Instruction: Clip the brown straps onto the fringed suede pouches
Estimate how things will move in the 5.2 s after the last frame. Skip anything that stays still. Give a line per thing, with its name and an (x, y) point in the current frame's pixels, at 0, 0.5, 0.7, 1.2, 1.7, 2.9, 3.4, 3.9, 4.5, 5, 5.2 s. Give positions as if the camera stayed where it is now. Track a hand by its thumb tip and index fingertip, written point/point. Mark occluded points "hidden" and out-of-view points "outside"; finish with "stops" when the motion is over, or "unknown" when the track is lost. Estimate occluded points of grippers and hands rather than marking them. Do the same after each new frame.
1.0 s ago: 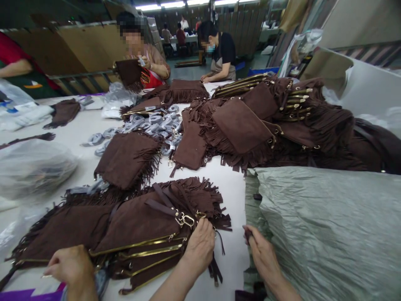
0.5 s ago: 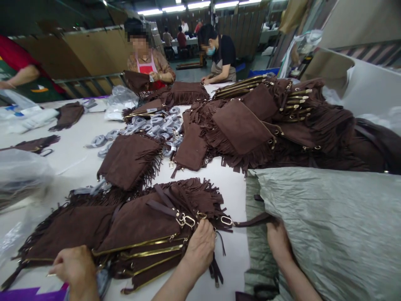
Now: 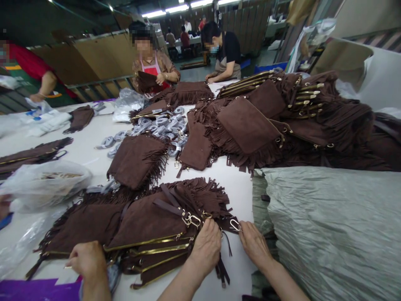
brown strap with gold clasp: (246, 230) (259, 246) (261, 250) (257, 257) (259, 258) (249, 247) (257, 256) (232, 243) (225, 197) stops
left hand: (216, 241)/(218, 229) (223, 232)/(223, 241) (223, 232)/(222, 242) (220, 233)/(219, 243) (215, 235)/(218, 232) (214, 230)/(217, 236) (217, 236)/(219, 233) (213, 262)/(224, 247) (207, 244)/(218, 227) (205, 247)/(219, 229) (206, 247)/(219, 229)
right hand: (242, 229)/(237, 227) (238, 241)/(231, 241) (238, 245)/(230, 238) (229, 248)/(222, 239) (238, 243)/(233, 237) (224, 234)/(219, 230) (228, 237)/(223, 234) (205, 216)/(204, 214) (262, 227)/(258, 225) (271, 254)/(266, 247) (268, 236)/(265, 230)

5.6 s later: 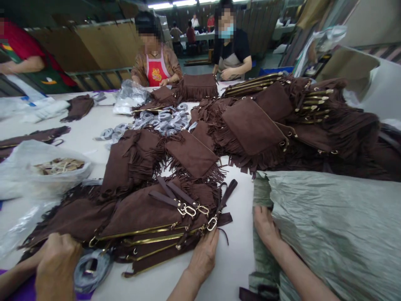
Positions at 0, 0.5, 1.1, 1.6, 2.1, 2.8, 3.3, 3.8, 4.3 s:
brown strap with gold clasp: hidden (237, 242) (233, 241) (238, 274) (237, 276) (230, 241) (220, 236) (218, 233) (220, 239)
left hand: (207, 246)/(219, 230) (206, 246)/(219, 230) (218, 237)/(223, 232) (218, 245)/(221, 251) (213, 249)/(220, 247) (209, 236)/(218, 226) (210, 238)/(217, 223) (209, 237)/(214, 220) (208, 242)/(216, 227)
right hand: (259, 216)/(252, 216) (241, 253)/(236, 252) (234, 234)/(229, 233) (225, 253)/(223, 259) (224, 253)/(220, 261) (227, 237)/(224, 240) (222, 234)/(217, 234) (221, 234)/(217, 230) (224, 241)/(219, 244)

